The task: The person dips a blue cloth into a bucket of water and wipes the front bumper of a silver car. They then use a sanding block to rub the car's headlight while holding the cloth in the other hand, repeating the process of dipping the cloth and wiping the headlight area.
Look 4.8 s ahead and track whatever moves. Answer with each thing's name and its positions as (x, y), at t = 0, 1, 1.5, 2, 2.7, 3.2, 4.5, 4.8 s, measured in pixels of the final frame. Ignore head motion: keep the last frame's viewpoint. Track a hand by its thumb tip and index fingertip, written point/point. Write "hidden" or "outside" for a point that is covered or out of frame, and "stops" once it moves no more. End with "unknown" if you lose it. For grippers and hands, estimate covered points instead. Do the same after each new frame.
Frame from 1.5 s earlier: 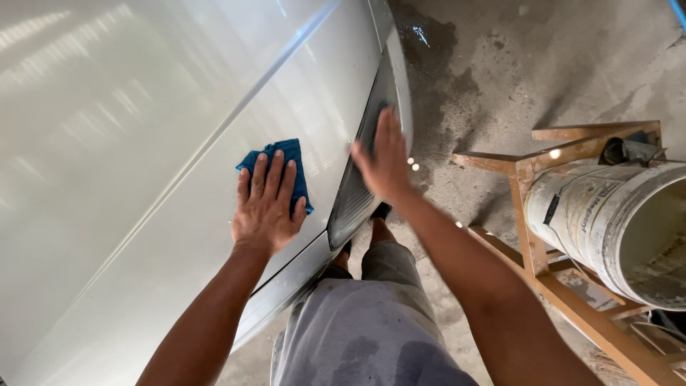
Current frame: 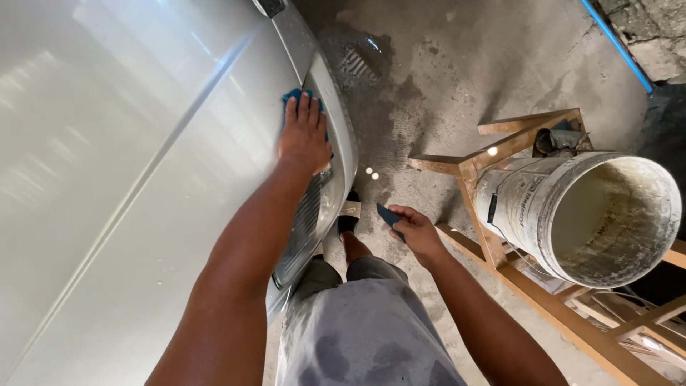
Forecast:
blue cloth: (305, 113) (313, 214) (233, 206) stops
dark sanding block: (390, 220) (380, 199) (294, 242) (311, 208) (313, 238) (318, 238) hidden (324, 235)
left hand: (331, 142)/(322, 110) (315, 255)/(327, 229) (260, 231)/(249, 192) stops
right hand: (395, 224)/(390, 209) (383, 207)/(380, 190) (283, 273)/(298, 238) (276, 250)/(309, 207) (276, 272)/(310, 234) (294, 257)/(321, 232) (333, 214)/(330, 214) (294, 248)/(325, 228)

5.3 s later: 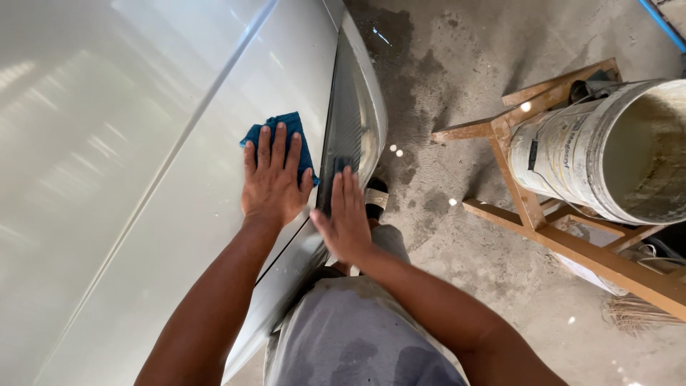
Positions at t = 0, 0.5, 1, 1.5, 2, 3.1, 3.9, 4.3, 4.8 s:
blue cloth: (281, 143) (291, 138) (345, 51) (370, 105) (300, 36) stops
dark sanding block: (343, 170) (369, 134) (417, 140) (426, 123) (361, 93) (346, 48) (350, 71) (346, 44) (345, 40)
left hand: (308, 171)/(294, 132) (319, 168)/(308, 130) (374, 88)/(366, 63) (384, 149)/(374, 127) (327, 64)/(316, 29) stops
right hand: (315, 213)/(340, 174) (358, 139)/(372, 122) (422, 142)/(416, 129) (431, 132)/(427, 118) (361, 106)/(362, 78) (342, 51)/(353, 45) (342, 93)/(355, 75) (339, 45)/(349, 45) (346, 33)/(346, 38)

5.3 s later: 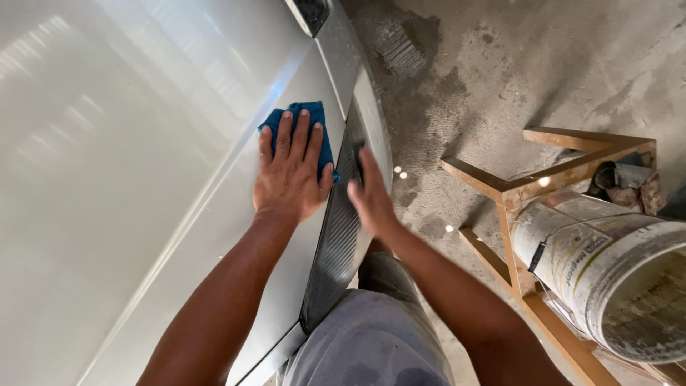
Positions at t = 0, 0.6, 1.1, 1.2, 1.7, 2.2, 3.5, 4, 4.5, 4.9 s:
blue cloth: (298, 133) (300, 129) (301, 131) (300, 131) (300, 131) (301, 132) (301, 130) (303, 129) (346, 128) (368, 198)
dark sanding block: (360, 157) (377, 182) (373, 203) (365, 202) (352, 212) (356, 172) (377, 193) (374, 157) (378, 237) (428, 245)
left hand: (330, 167)/(316, 123) (331, 165)/(317, 122) (332, 162)/(317, 117) (331, 164)/(316, 120) (332, 165)/(317, 121) (331, 165)/(316, 121) (334, 165)/(319, 121) (334, 164)/(318, 119) (371, 165)/(366, 124) (372, 247)/(375, 222)
right hand: (350, 183)/(365, 151) (376, 190)/(377, 174) (365, 225)/(377, 195) (351, 231)/(367, 193) (336, 259)/(353, 208) (339, 217)/(360, 172) (375, 202)/(379, 181) (379, 154)/(363, 143) (372, 245)/(376, 220) (431, 244)/(428, 225)

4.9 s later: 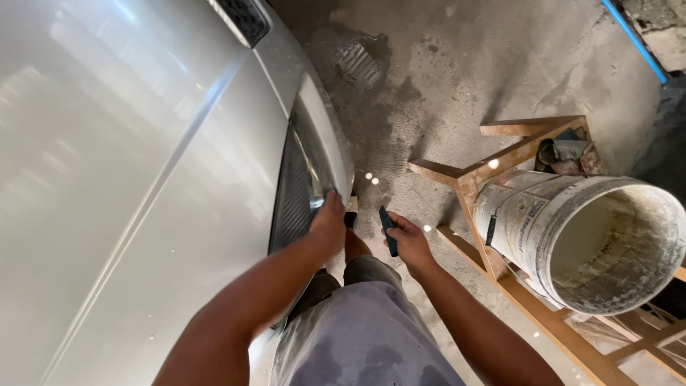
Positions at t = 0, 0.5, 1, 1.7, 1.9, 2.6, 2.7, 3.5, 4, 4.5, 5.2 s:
blue cloth: (328, 195) (322, 181) (305, 182) (296, 251) (312, 270) (443, 263) (494, 243) (565, 210) (565, 210) (565, 210) (562, 205)
dark sanding block: (388, 232) (383, 234) (371, 262) (400, 326) (425, 342) (557, 336) (587, 339) (675, 320) (683, 282) (659, 260) (572, 220)
left hand: (335, 241)/(337, 217) (338, 227)/(336, 199) (323, 248)/(321, 209) (293, 321)/(294, 298) (313, 321)/(329, 310) (514, 321)/(516, 306) (577, 307)/(574, 290) (637, 340)/(682, 322) (651, 291)/outside (624, 268)/(662, 251) (571, 223)/(572, 217)
right hand: (390, 230)/(386, 213) (386, 233)/(380, 216) (372, 267)/(368, 245) (412, 334)/(405, 303) (441, 351)/(433, 315) (559, 345)/(564, 325) (589, 349)/(596, 330) (657, 320)/(660, 310) (664, 283)/(664, 276) (644, 265)/(649, 260) (586, 228)/(602, 216)

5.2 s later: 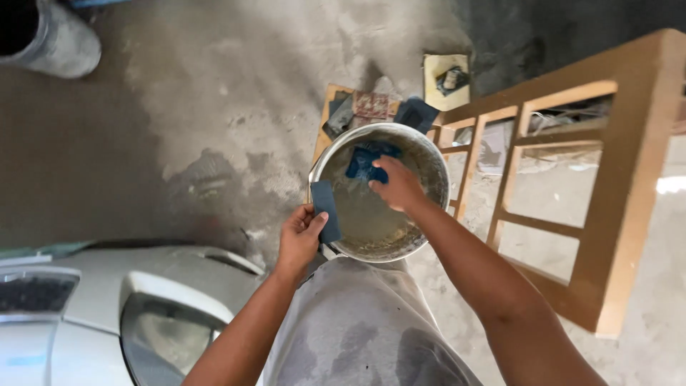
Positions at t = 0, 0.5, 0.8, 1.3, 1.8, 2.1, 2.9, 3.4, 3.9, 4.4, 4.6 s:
blue cloth: (370, 162) (372, 207) (387, 193) (378, 164) (383, 153) (354, 169) (175, 310) (170, 356) outside (216, 326) outside
dark sanding block: (325, 211) (335, 226) (346, 193) (377, 204) (378, 202) (352, 208) (183, 344) outside outside outside (270, 380)
left hand: (324, 216)/(326, 208) (335, 229)/(333, 220) (346, 194)/(342, 188) (377, 186)/(380, 177) (378, 203)/(379, 197) (350, 209)/(351, 201) (176, 347)/(171, 336) outside outside outside (269, 380)/(272, 382)
right hand: (369, 182)/(375, 160) (381, 208)/(372, 195) (394, 193)/(378, 194) (359, 181)/(370, 154) (369, 153)/(378, 155) (330, 184)/(348, 183) (162, 344)/(116, 360) (179, 378)/outside outside (185, 336)/(210, 342) outside

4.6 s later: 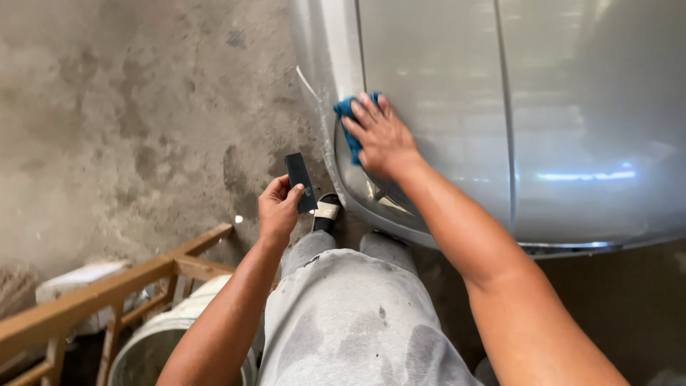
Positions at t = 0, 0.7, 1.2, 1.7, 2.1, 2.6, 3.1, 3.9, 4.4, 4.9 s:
blue cloth: (356, 122) (397, 163) (414, 118) (415, 119) (414, 119) (415, 118) (415, 117) (414, 128) stops
dark sanding block: (300, 182) (358, 226) (371, 156) (368, 152) (398, 183) (400, 190) (392, 169) hidden hidden hidden
left hand: (300, 185)/(299, 176) (360, 230)/(346, 212) (393, 177)/(375, 159) (379, 168)/(375, 148) (410, 197)/(402, 180) (417, 200)/(402, 179) (413, 184)/(395, 164) (388, 149)/(371, 124) (389, 154)/(373, 130) (395, 175)/(376, 154)
right hand: (362, 151)/(346, 117) (417, 175)/(394, 170) (419, 139)/(403, 114) (417, 140)/(404, 114) (417, 139)/(405, 114) (419, 138)/(405, 113) (416, 139)/(406, 114) (418, 146)/(406, 126) stops

